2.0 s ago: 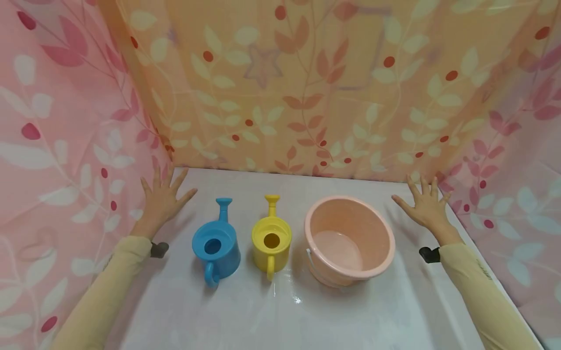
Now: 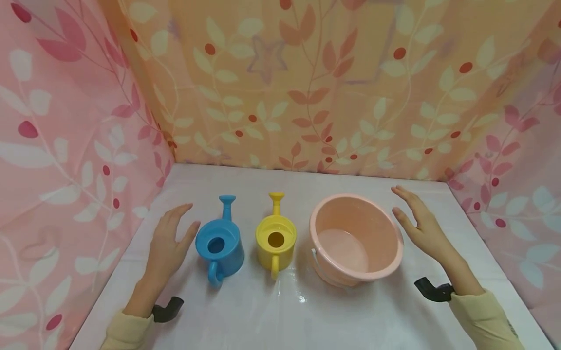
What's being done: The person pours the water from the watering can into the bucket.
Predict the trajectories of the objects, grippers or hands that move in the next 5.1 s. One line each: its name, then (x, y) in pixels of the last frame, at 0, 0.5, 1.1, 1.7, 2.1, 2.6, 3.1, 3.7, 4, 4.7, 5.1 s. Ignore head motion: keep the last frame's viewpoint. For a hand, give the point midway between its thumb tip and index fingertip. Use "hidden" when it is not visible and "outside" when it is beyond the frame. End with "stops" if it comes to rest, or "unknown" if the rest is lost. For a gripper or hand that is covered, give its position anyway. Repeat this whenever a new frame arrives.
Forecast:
yellow watering can: (276, 242) (276, 242) (276, 242) (276, 242) (276, 242) (276, 242) (276, 243) (275, 241) (273, 239) (273, 234) (268, 227)
left hand: (192, 215) (215, 228) (248, 248) (267, 263) (274, 271) (277, 269) (279, 266) (272, 263) (265, 258) (256, 248) (248, 241)
right hand: (395, 201) (380, 203) (369, 203) stops

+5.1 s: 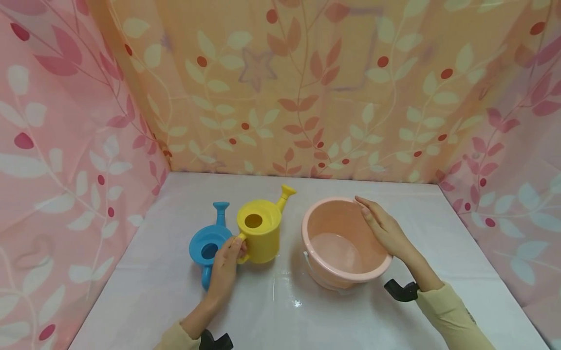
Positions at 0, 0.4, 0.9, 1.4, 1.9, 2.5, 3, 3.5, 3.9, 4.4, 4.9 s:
left hand: (240, 245) (239, 244) (239, 241) (236, 238) (240, 239) (245, 232) (246, 229) (247, 225) (249, 222) stops

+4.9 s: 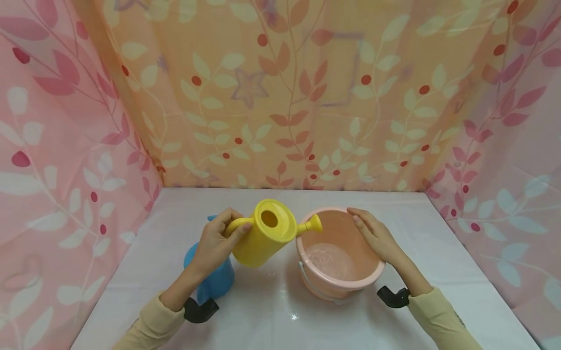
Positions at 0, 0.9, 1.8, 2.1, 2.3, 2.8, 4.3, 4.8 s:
left hand: (246, 228) (247, 227) (251, 225) (251, 224) (251, 223) (252, 222) (258, 220) (261, 219)

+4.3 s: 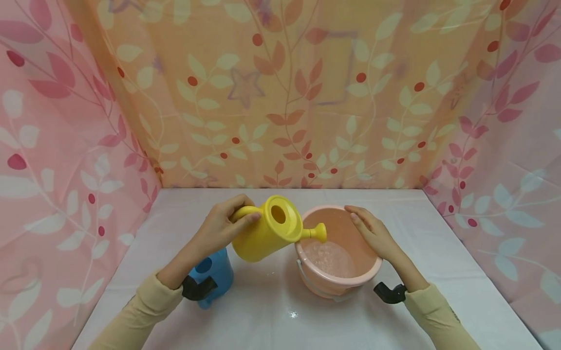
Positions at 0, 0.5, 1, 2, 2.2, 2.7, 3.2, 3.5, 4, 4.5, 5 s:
left hand: (255, 219) (258, 218) (263, 218) (263, 216) (263, 215) (264, 212) (264, 210) (265, 209) stops

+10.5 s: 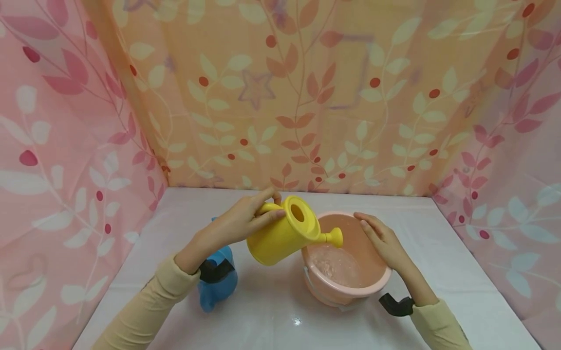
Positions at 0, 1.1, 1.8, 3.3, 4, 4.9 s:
left hand: (280, 213) (283, 211) (285, 211) (289, 212) stops

